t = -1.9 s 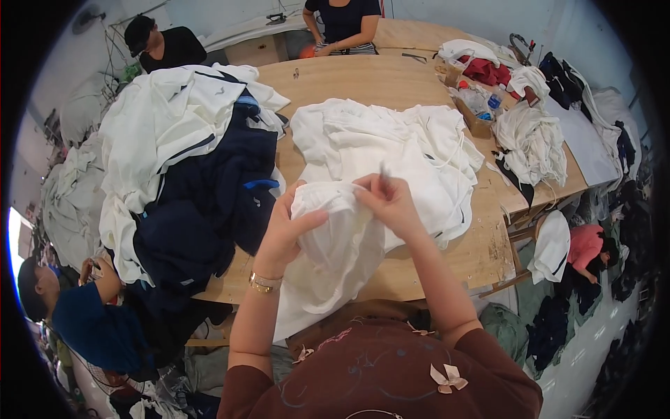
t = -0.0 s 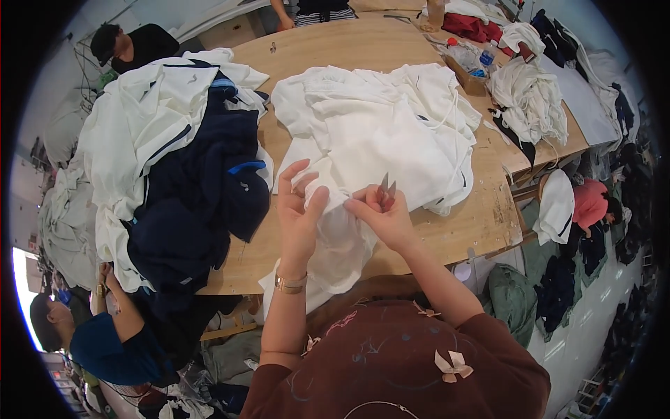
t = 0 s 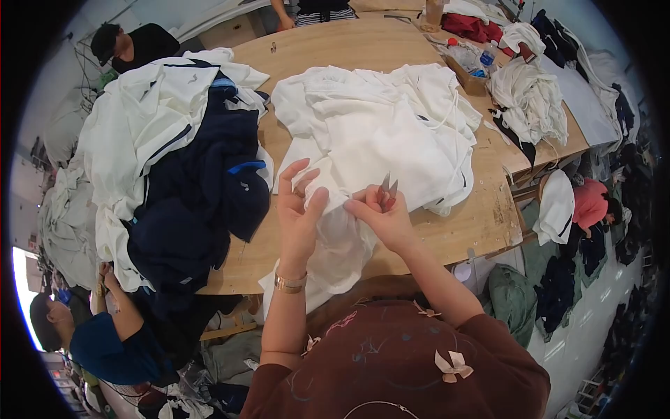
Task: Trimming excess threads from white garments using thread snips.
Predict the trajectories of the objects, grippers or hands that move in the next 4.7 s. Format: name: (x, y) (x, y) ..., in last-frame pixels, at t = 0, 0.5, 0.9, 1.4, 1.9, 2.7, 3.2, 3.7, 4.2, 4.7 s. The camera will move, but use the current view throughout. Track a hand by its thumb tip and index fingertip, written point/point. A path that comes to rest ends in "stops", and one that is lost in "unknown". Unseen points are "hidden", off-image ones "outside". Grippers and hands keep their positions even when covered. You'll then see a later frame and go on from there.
red-handled thread snips: (386, 194) (382, 177) (366, 208) (364, 212) (364, 211) (367, 210) (373, 188) (393, 174) (398, 174) (392, 186)
left hand: (325, 190)/(301, 163) (331, 206)/(291, 170) (329, 209)/(294, 171) (330, 213)/(302, 172) (329, 212)/(300, 171) (332, 214)/(303, 175) (307, 194)/(296, 168) (338, 215)/(332, 190) (341, 213)/(329, 190) (333, 206)/(326, 181)
right hand: (349, 204)/(376, 213) (366, 188)/(377, 201) (354, 217)/(376, 217) (353, 225)/(379, 219) (354, 224)/(379, 219) (357, 218)/(375, 217) (353, 200)/(353, 195) (380, 183)/(376, 184) (376, 180)/(370, 179) (370, 188)/(370, 185)

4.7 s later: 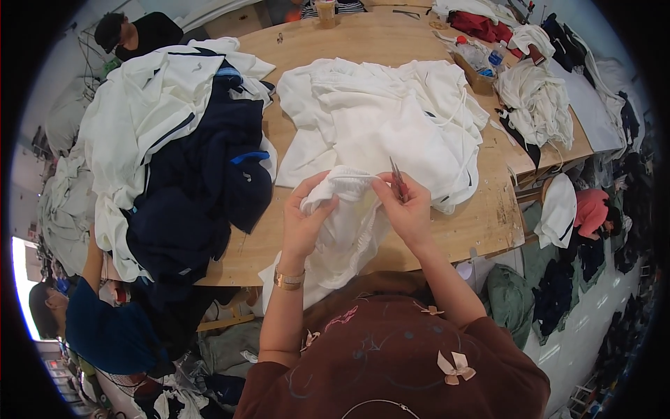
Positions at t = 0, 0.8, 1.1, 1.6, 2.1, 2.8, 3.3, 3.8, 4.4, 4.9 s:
white drawstring shorts: (340, 228) (333, 225) (334, 223) (359, 209) (360, 213) (352, 210) (354, 233) (346, 238) stops
red-handled thread snips: (398, 181) (387, 195) (383, 191) (419, 155) (419, 161) (424, 169) (397, 168) (393, 190) (395, 189) (397, 182)
left hand: (337, 200)/(330, 174) (329, 189)/(315, 172) (314, 187)/(302, 179) (346, 194)/(337, 183) (373, 193)/(358, 159) (324, 224)/(315, 245) (373, 209)/(365, 169) (358, 203)/(354, 202) (359, 207)/(355, 203) (362, 207)/(355, 182)
right hand: (375, 183)/(375, 180) (357, 208)/(366, 189) (369, 190)/(370, 185) (400, 156)/(383, 151) (398, 161)/(382, 161) (405, 165)/(391, 158) (381, 170)/(356, 177) (372, 186)/(370, 183) (364, 193)/(359, 193) (365, 190)/(365, 181)

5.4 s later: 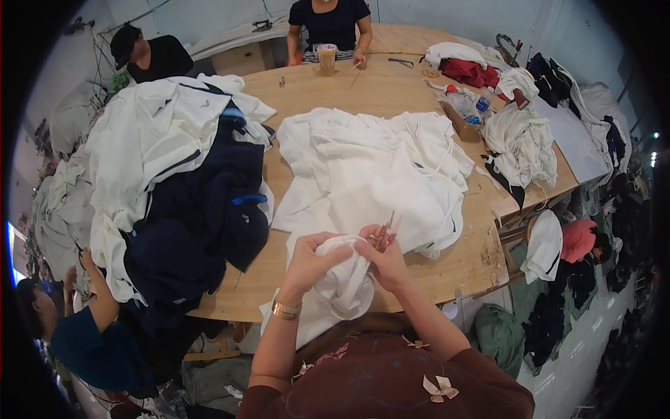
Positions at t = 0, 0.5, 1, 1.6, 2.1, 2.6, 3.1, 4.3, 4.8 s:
white drawstring shorts: (335, 281) (339, 282) (337, 280) (336, 280) (337, 283) (337, 284) (336, 286) (336, 258) (320, 258)
red-handled thread snips: (387, 231) (379, 240) (386, 247) (374, 245) (373, 248) (373, 250) (371, 250) (405, 217) (408, 232)
right hand: (358, 242)/(360, 238) (355, 238)/(354, 230) (359, 250)/(364, 246) (365, 256)/(383, 245) (364, 261)/(385, 250) (362, 265)/(385, 252) (362, 262)/(384, 251) (386, 217)/(386, 226) (386, 232)/(398, 243)

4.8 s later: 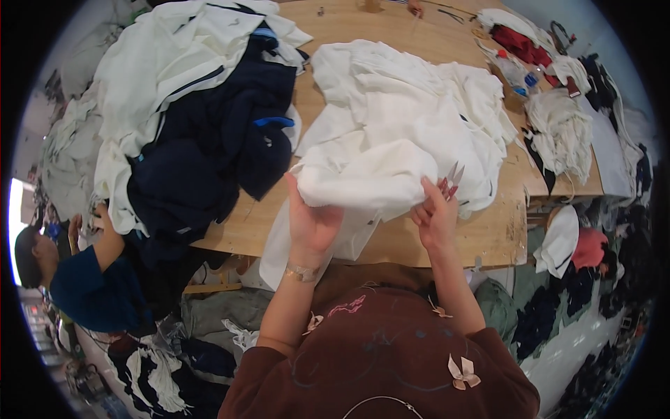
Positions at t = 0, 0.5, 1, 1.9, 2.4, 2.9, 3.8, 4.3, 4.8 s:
white drawstring shorts: (351, 194) (333, 229) (345, 208) (349, 206) (352, 206) (348, 204) (322, 144) (361, 198) (386, 183)
red-handled thread snips: (450, 184) (380, 206) (409, 134) (419, 147) (425, 141) (432, 132) (582, 123) (543, 131) (518, 196)
left hand: (283, 177)/(318, 159) (285, 173)/(336, 177) (263, 154)/(314, 158) (296, 158)/(330, 159) (312, 166)/(328, 170) (320, 192)/(345, 189) (99, 130)/(81, 98) (293, 80)/(284, 63) (285, 231)/(276, 231)
right hand: (426, 179)/(437, 193) (355, 207)/(356, 176) (399, 138)/(389, 142) (403, 149)/(391, 142) (409, 133)/(395, 131) (398, 146)/(404, 144) (542, 112)/(560, 99) (522, 122)/(525, 118) (498, 184)/(500, 185)

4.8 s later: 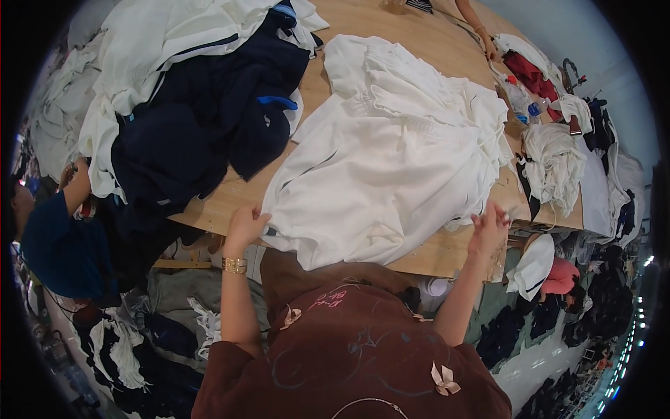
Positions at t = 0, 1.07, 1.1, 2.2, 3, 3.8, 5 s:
white drawstring shorts: (377, 183) (374, 183) (375, 183) (393, 171) stops
red-handled thread snips: (505, 218) (401, 188) (401, 189) (400, 188) (389, 199) (373, 204) (381, 203)
left hand: (269, 216)/(259, 215) (298, 219)/(287, 222) (300, 221)/(288, 223) (336, 179)/(351, 177) (327, 176)/(345, 173) (336, 184)/(342, 169) (337, 187)/(343, 171)
right hand: (488, 203)/(489, 204) (379, 190)/(377, 189) (377, 191)/(375, 190) (374, 196)/(371, 188) (375, 205)/(381, 201) (363, 211)/(379, 211) (364, 210)/(384, 213)

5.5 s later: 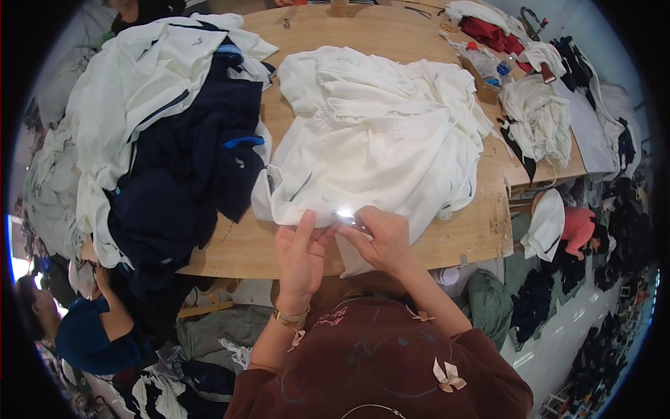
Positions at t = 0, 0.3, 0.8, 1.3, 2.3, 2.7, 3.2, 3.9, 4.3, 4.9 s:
red-handled thread snips: (354, 220) (350, 218) (355, 218) (351, 221) (398, 193) (369, 215) (432, 192) (382, 213) (370, 219) (368, 222)
left hand: (305, 214)/(312, 199) (308, 214)/(315, 198) (311, 213)/(316, 196) (309, 214)/(320, 199) (354, 239)/(358, 251) (318, 220)/(316, 200) (340, 259)/(330, 258) (328, 212)/(342, 206) (328, 215)/(339, 201) (333, 219)/(341, 206)
right hand: (340, 229)/(360, 226) (339, 230)/(361, 227) (345, 229)/(364, 224) (342, 232)/(362, 225) (374, 199)/(387, 202) (351, 224)/(362, 226) (403, 197)/(417, 202) (354, 230)/(374, 220) (359, 229)/(377, 222) (357, 231)/(371, 223)

